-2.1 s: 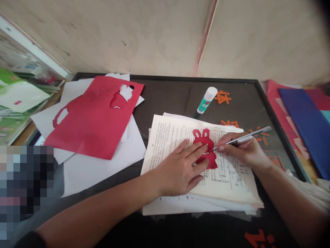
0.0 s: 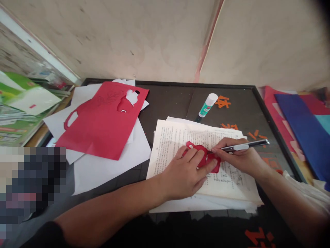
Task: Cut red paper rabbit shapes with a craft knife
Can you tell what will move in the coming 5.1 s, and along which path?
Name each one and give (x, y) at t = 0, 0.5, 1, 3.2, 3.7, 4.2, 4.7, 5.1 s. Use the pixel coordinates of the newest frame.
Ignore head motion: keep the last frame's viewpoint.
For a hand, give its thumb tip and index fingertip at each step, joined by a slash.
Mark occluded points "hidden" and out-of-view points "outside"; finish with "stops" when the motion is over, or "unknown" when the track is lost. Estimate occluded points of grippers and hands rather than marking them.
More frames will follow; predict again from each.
red paper rabbit cutout: (205, 156) (206, 156) (206, 155) (204, 157) (204, 157) (204, 157) (201, 149) (200, 149)
silver and black craft knife: (239, 147) (243, 158) (245, 158) (247, 148) (250, 150) (249, 150) (242, 163) (244, 158)
right hand: (212, 149)/(216, 154) (215, 153)/(218, 158) (218, 154)/(219, 157) (225, 141)/(223, 141) (224, 142)/(222, 142) (226, 143)/(220, 141) (220, 153)/(214, 148) (218, 152)/(213, 150)

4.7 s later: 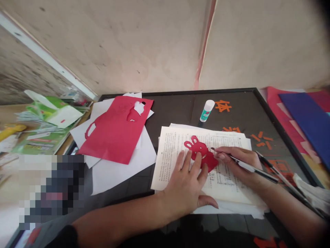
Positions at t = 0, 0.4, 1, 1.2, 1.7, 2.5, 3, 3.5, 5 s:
silver and black craft knife: (243, 165) (245, 160) (240, 158) (239, 159) (240, 158) (239, 159) (241, 157) stops
left hand: (221, 214)/(205, 165) (220, 206)/(205, 165) (219, 201)/(207, 166) (219, 200)/(207, 166) (219, 200)/(207, 166) (218, 198)/(208, 165) (218, 198)/(206, 165) (218, 198)/(207, 166) (212, 189)/(204, 165)

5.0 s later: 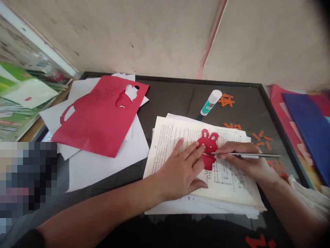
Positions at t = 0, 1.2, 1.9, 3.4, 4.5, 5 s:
red paper rabbit cutout: (209, 149) (209, 152) (224, 164) (212, 141) (210, 146) (202, 144)
silver and black craft knife: (245, 155) (236, 156) (250, 155) (246, 166) (251, 161) (249, 157)
left hand: (209, 188)/(201, 161) (203, 167)/(199, 150) (212, 171)/(216, 148) (215, 146)/(213, 139) (215, 142)/(214, 143) (206, 146)/(199, 122)
right hand: (220, 156)/(217, 155) (217, 147)/(221, 140) (226, 142)/(233, 139) (225, 150)/(240, 158) (223, 151)/(239, 150) (226, 143)/(232, 143)

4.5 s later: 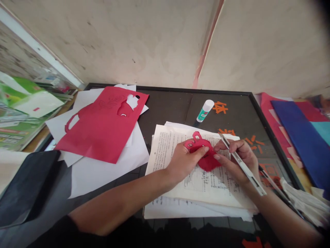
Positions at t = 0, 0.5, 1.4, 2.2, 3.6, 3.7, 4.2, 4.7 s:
red paper rabbit cutout: (205, 151) (198, 149) (199, 147) (199, 148) (203, 153) (203, 153) (204, 152) hidden
silver and black craft knife: (242, 164) (240, 160) (235, 163) (235, 163) (240, 161) stops
left hand: (209, 147)/(208, 148) (202, 152)/(195, 129) (200, 181)/(199, 161) (200, 180)/(200, 161) (197, 182)/(197, 163) (197, 182)/(197, 163) (198, 183)/(204, 164) unknown
right hand: (217, 155)/(231, 154) (220, 148)/(226, 148) (213, 155)/(208, 151) (213, 155)/(209, 154) (216, 158)/(213, 157) stops

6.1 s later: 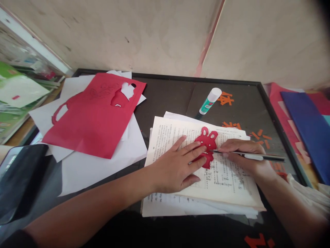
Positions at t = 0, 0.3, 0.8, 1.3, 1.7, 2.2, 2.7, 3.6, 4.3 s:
red paper rabbit cutout: (207, 147) (208, 147) (207, 147) (207, 150) (210, 147) (214, 132) (214, 136) (216, 144) (216, 136)
silver and black craft knife: (249, 156) (248, 156) (249, 158) (249, 151) (251, 146) (249, 157) (254, 156) (256, 162) (259, 159)
left hand: (201, 179)/(207, 159) (200, 179)/(207, 159) (200, 179)/(206, 158) (200, 152)/(197, 143) (204, 152)/(204, 148) (216, 138)/(205, 125) (219, 142)/(214, 130) (226, 151)/(216, 133) (225, 145)/(214, 130)
right hand: (223, 154)/(220, 152) (222, 155)/(218, 153) (224, 156)/(220, 156) (230, 136)/(225, 135) (235, 137)/(233, 131) (223, 146)/(219, 143) (223, 142)/(221, 147) (220, 150)/(222, 155) (226, 141)/(222, 146)

